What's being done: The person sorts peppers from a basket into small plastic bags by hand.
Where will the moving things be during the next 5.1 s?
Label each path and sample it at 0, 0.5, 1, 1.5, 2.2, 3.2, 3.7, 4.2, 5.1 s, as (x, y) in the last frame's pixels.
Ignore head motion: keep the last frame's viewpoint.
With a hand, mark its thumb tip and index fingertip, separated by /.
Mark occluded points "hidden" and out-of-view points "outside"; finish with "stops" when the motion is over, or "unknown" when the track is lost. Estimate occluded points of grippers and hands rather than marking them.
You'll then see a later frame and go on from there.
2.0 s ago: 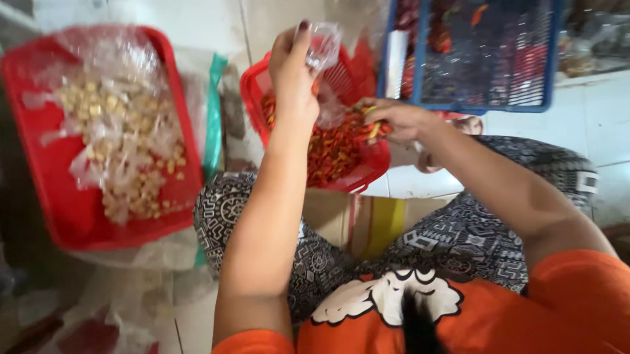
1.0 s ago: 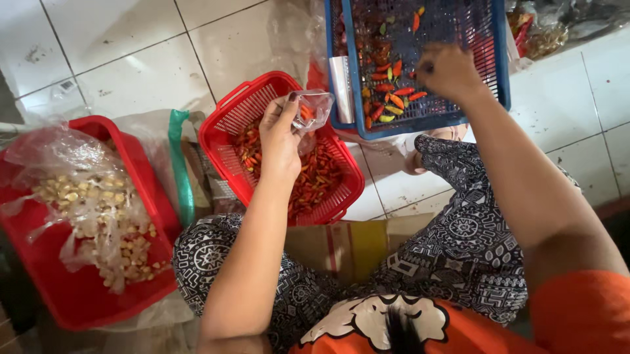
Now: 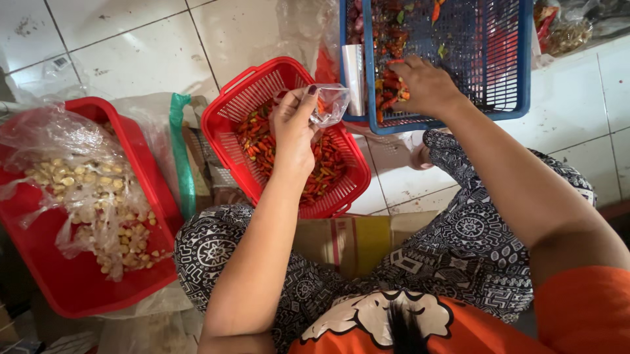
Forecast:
small clear plastic bag for peppers: (329, 104) (326, 106) (324, 107) (323, 107) (325, 107) (330, 111) (332, 111) (331, 119) (331, 108)
handful of chili peppers: (392, 90) (382, 97) (401, 94) (409, 97) (398, 98) (400, 93) (398, 61) (348, 110) hidden
left hand: (311, 92)/(314, 94) (309, 93)/(311, 94) (308, 93)/(310, 95) (310, 93)/(312, 96) (311, 93)/(312, 95) (317, 97)/(318, 99) (320, 97)/(322, 98) (334, 110)/(337, 100) (320, 104)/(321, 96)
right hand: (395, 110)/(394, 66) (392, 111)/(383, 76) (410, 96)/(406, 83) (424, 111)/(424, 70) (408, 117)/(406, 80) (401, 96)/(396, 88) (405, 42)/(393, 47) (348, 103)/(327, 97) (400, 79)/(391, 68)

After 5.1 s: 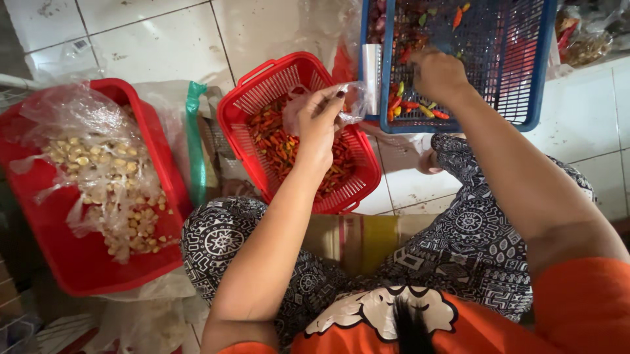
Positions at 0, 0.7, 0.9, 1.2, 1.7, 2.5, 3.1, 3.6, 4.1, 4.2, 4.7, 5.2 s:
handful of chili peppers: (411, 105) (400, 100) (397, 103) (397, 103) (398, 106) (428, 113) (424, 109) (425, 100) (366, 99) (358, 95) hidden hidden
right hand: (421, 79)/(412, 67) (404, 111)/(404, 73) (400, 116)/(404, 79) (399, 122)/(403, 84) (400, 121)/(404, 98) (442, 107)/(445, 98) (430, 120)/(431, 101) (426, 113)/(424, 96) (363, 117)/(353, 103) (353, 115)/(342, 96) (357, 104)/(341, 86) (416, 119)/(421, 95)

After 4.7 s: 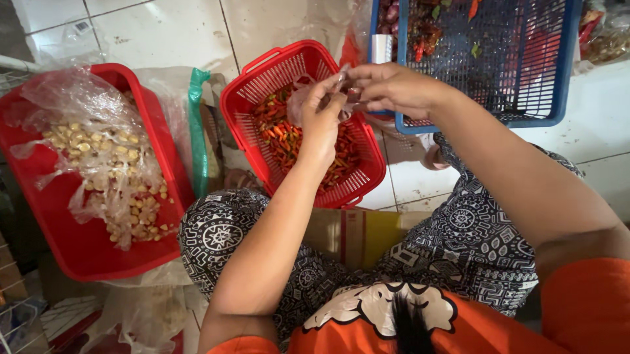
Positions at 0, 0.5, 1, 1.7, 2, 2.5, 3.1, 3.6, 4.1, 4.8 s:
small clear plastic bag for peppers: (345, 98) (349, 94) (351, 96) (351, 96) (354, 96) (354, 92) (349, 81) (351, 84) (348, 92) (348, 89)
handful of chili peppers: (410, 106) (410, 106) (402, 98) (411, 88) (404, 90) (404, 65) hidden hidden hidden hidden
right hand: (360, 95)/(343, 77) (420, 111)/(426, 86) (404, 116)/(411, 92) (411, 100)/(412, 80) (406, 101)/(407, 86) (403, 49)/(402, 44) (368, 68)/(347, 54) (405, 98)/(413, 84) (405, 98)/(408, 85) (412, 118)/(423, 110)

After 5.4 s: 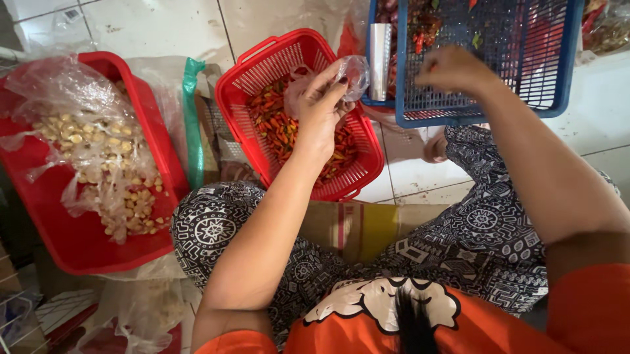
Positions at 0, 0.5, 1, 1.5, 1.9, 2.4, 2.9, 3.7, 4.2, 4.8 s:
small clear plastic bag for peppers: (352, 80) (351, 81) (353, 85) (355, 78) (351, 72) (361, 45) (364, 36) (293, 37) (289, 7) (244, 19)
blue mesh tray basket: (487, 47) (487, 47) (487, 47) (487, 47) (487, 47) (487, 47) (487, 47) (472, 23) (420, 83) (314, 137)
left hand: (343, 84)/(342, 64) (345, 86)/(341, 62) (350, 83)/(345, 52) (363, 106)/(356, 76) (340, 88)/(352, 75) (306, 77)/(354, 84) (346, 99)/(344, 75) (277, 65)/(290, 67) (230, 46)/(248, 42) (190, 54)/(200, 43)
right hand: (417, 85)/(425, 82) (360, 85)/(346, 70) (351, 99)/(345, 71) (374, 80)/(372, 66) (403, 24)/outside (393, 33)/(385, 37) (394, 71)/(387, 70) (530, 62)/(565, 37) (515, 90)/(537, 47) (333, 137)/(310, 115)

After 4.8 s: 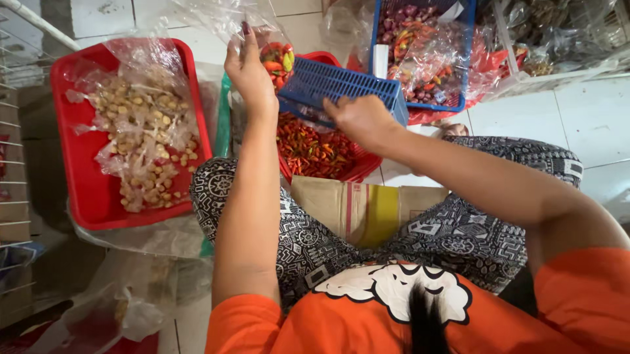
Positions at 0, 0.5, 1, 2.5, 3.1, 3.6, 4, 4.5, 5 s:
small clear plastic bag for peppers: (266, 51) (267, 52) (271, 57) (419, 34) stops
blue mesh tray basket: (340, 90) (341, 84) (323, 100) (315, 104) (338, 76) (434, 13) (395, 38) (390, 10) (387, 31)
left hand: (246, 35)/(254, 30) (251, 35)/(261, 35) (265, 39)/(270, 37) (303, 74)/(302, 73) (213, 67)/(238, 61) (252, 26)/(269, 16) (285, 42)/(283, 42) (295, 42)/(292, 34) (291, 52)/(282, 45)
right hand: (347, 112)/(330, 93) (365, 103)/(345, 77) (358, 110)/(358, 86) (343, 127)/(349, 110) (397, 112)/(383, 103) (462, 89)/(456, 77) (525, 55)/(554, 24) (455, 68)/(476, 36) (464, 71)/(472, 44)

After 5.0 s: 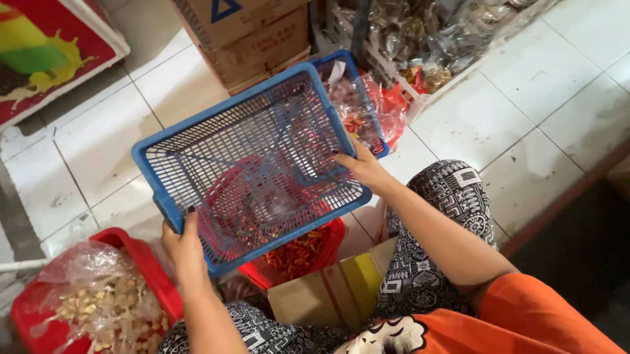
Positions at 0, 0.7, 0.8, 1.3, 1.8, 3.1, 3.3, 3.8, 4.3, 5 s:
small clear plastic bag for peppers: (302, 126) (302, 126) (302, 126) (302, 126) (302, 126) (302, 126) (313, 126) (323, 98) (322, 113) (320, 118)
blue mesh tray basket: (254, 167) (248, 167) (247, 166) (249, 164) (244, 164) (144, 196) (144, 197) (152, 208) (155, 211) (175, 222)
blue basket of shallots and bags: (340, 108) (340, 108) (340, 108) (340, 108) (340, 108) (340, 108) (340, 108) (340, 108) (340, 108) (321, 129)
left hand: (193, 213)/(185, 209) (191, 217)/(174, 208) (190, 216)/(175, 208) (189, 212)/(167, 206) (184, 219)/(173, 209) (112, 250)/(100, 244) (114, 248)/(93, 244) (120, 248)/(92, 243) (130, 249)/(100, 244) (145, 252)/(120, 250)
right hand: (336, 159)/(332, 133) (327, 150)/(323, 131) (326, 148)/(321, 129) (323, 147)/(319, 134) (323, 141)/(317, 132) (296, 174)/(282, 137) (295, 151)/(294, 134) (349, 87)/(342, 92) (343, 103)/(335, 111) (295, 175)/(297, 163)

